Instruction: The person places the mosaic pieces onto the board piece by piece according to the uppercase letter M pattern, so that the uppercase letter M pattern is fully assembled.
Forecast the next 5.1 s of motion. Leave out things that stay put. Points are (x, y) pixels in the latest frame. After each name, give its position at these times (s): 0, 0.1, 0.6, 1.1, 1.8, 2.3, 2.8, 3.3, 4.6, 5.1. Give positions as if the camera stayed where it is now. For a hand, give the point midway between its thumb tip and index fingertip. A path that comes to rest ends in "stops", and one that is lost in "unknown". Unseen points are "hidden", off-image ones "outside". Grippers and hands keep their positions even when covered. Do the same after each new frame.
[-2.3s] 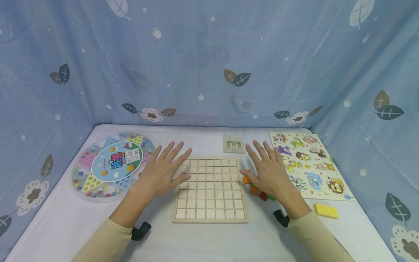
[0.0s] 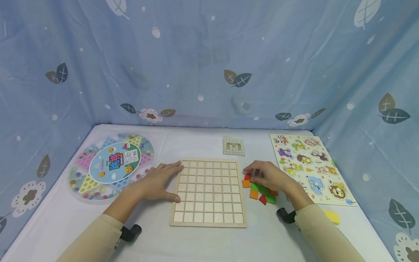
red quarter-circle mosaic piece: (247, 177) (248, 176) (248, 174) (239, 172) (226, 171) (215, 172) (204, 173) (196, 176) (192, 178) (192, 178)
left hand: (182, 184) (182, 186) (179, 192) stops
right hand: (249, 178) (248, 178) (248, 177) (239, 176) (226, 175) (215, 175) (204, 176) (196, 177) (191, 178) (192, 178)

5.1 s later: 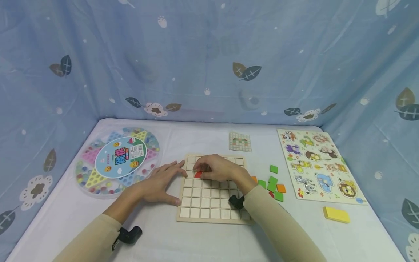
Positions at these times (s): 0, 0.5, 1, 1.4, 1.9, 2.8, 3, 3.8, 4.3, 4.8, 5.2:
right hand: (198, 174) (201, 174) (201, 178) (210, 177) (224, 176) (247, 178) (253, 179) (267, 185) (269, 186) (275, 181) (274, 181)

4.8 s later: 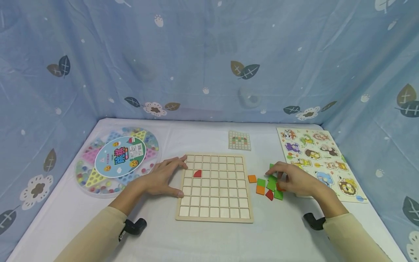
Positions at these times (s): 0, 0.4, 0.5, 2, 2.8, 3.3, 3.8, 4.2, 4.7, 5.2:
green square mosaic piece: (272, 180) (272, 179) (272, 178) (263, 165) (246, 160) (237, 158) (231, 160) (225, 160) (215, 164) (208, 167)
right hand: (274, 180) (273, 180) (273, 179) (264, 167) (248, 162) (238, 160) (230, 161) (226, 160) (215, 164) (208, 166)

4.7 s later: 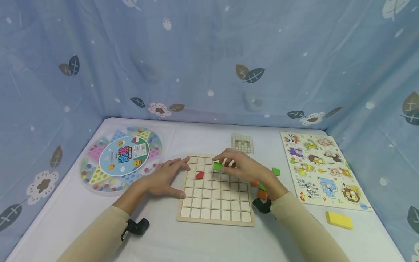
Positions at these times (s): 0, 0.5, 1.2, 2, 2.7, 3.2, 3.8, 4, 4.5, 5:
green square mosaic piece: (217, 166) (210, 168) (209, 173) stops
right hand: (218, 166) (211, 167) (209, 173) (207, 175) (211, 175) (227, 171) (246, 168) (251, 167) (264, 164) (271, 168)

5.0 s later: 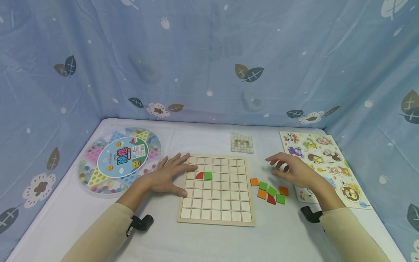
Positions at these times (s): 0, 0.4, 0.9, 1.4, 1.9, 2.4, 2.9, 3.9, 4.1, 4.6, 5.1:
orange square mosaic piece: (283, 191) (283, 191) (283, 191) (284, 190) (284, 191) (282, 184) (279, 176) (259, 166) (254, 165) (242, 164) (231, 165)
right hand: (271, 168) (272, 175) (281, 185) (284, 188) (283, 190) (283, 185) (280, 178) (261, 168) (255, 167) (242, 166) (231, 167)

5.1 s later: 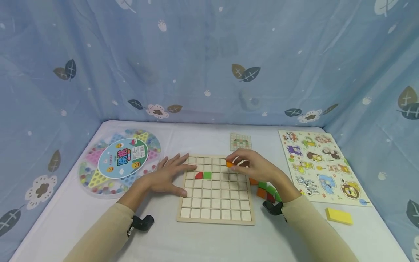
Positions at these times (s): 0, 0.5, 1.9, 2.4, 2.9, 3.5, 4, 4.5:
orange square mosaic piece: (230, 164) (224, 167) (215, 175) stops
right hand: (230, 166) (223, 168) (213, 176) (214, 176) (218, 175) (234, 171) (248, 170) (258, 168)

